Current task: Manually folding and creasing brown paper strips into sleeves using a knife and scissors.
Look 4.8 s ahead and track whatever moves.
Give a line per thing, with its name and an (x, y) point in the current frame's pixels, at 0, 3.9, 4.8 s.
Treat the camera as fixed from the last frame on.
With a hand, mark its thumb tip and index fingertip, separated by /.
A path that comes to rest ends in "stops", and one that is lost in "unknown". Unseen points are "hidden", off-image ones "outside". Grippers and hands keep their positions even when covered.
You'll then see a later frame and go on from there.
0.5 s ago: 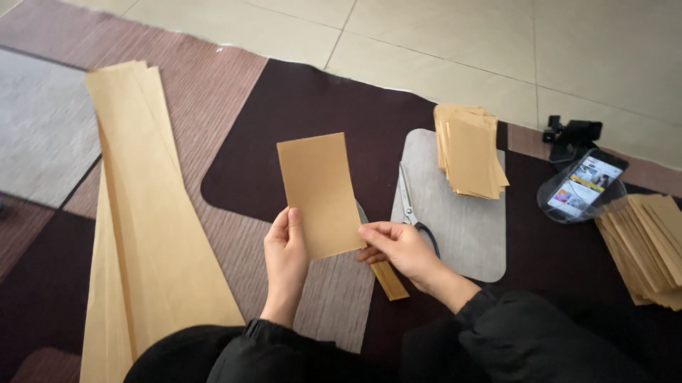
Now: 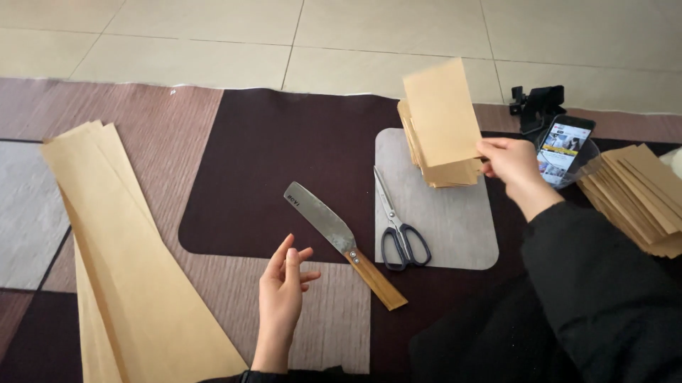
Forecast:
small brown paper rectangle: (442, 112) (433, 168) (433, 168)
long brown paper strip: (136, 261) (247, 245) (329, 311)
left hand: (292, 254)/(290, 239) (357, 304)/(353, 283) (288, 288)/(288, 283)
right hand: (482, 145)/(477, 145) outside/(325, 364) (402, 305)/(399, 303)

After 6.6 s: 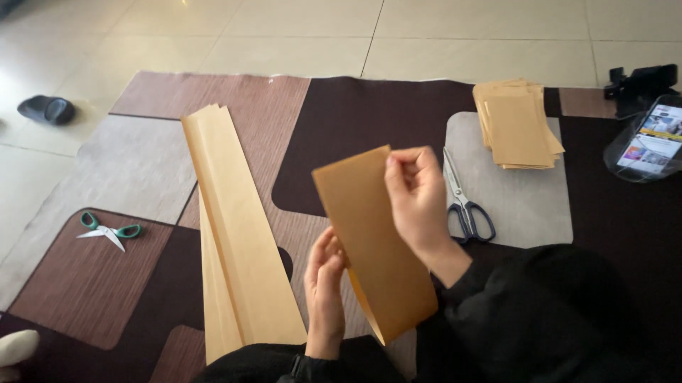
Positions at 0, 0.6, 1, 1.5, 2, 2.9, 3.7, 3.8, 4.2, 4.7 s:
long brown paper strip: (375, 245) (362, 247) (368, 250) (371, 252) (374, 253) (415, 223) (388, 207) stops
left hand: (338, 262)/(338, 230) (329, 243)/(335, 233) (336, 241)/(341, 230) (340, 244)/(344, 232) (342, 245)/(346, 234) (376, 274)/(376, 271) (277, 246)/(287, 250) (276, 247)/(285, 254) (270, 251)/(272, 244) (261, 250)/(272, 268)
right hand: (388, 168)/(390, 165) (373, 186)/(366, 172) (380, 187)/(371, 182) (383, 186)/(374, 185) (378, 191)/(383, 165) (463, 132)/(457, 132) (497, 131)/(495, 128) (497, 131)/(496, 127) (497, 129)/(495, 126) (497, 127)/(496, 122)

